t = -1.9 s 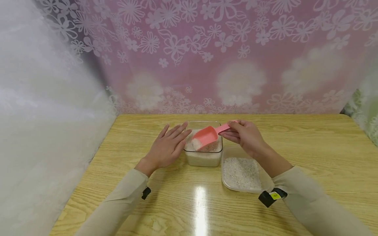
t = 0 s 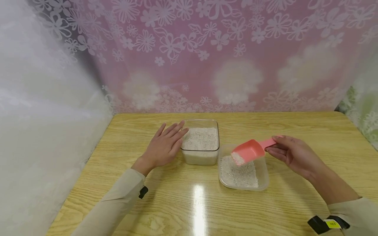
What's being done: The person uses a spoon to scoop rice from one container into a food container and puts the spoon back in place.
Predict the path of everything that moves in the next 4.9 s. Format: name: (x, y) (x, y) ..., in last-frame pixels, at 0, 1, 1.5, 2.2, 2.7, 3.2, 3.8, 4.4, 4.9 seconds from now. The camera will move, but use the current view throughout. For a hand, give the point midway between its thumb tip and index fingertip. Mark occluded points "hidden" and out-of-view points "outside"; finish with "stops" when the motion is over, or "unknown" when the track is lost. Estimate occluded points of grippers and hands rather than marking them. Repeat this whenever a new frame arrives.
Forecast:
pink plastic scoop: (254, 149) (257, 166) (260, 165) (265, 166) (266, 149) (245, 130) (212, 129) (204, 136) (205, 136)
right hand: (277, 140) (274, 150) (276, 148) (280, 145) (288, 136) (269, 118) (232, 117) (222, 124) (223, 124)

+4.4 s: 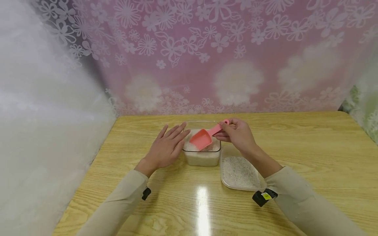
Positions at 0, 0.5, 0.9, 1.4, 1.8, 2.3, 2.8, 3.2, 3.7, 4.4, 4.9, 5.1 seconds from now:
pink plastic scoop: (206, 137) (206, 137) (209, 135) (223, 127) (239, 124) (261, 136) (271, 144) (274, 146) (276, 148) (275, 151) stops
right hand: (223, 125) (223, 125) (229, 123) (243, 118) (261, 117) (283, 128) (293, 134) (294, 134) (295, 133) (291, 134) stops

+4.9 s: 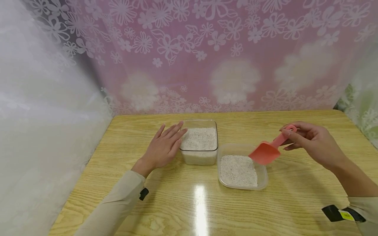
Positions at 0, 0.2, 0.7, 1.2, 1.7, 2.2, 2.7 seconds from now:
pink plastic scoop: (270, 149) (271, 149) (264, 132) (239, 120) (213, 128) (209, 134) (209, 135)
right hand: (286, 134) (287, 133) (286, 118) (262, 109) (234, 118) (230, 122) (229, 124)

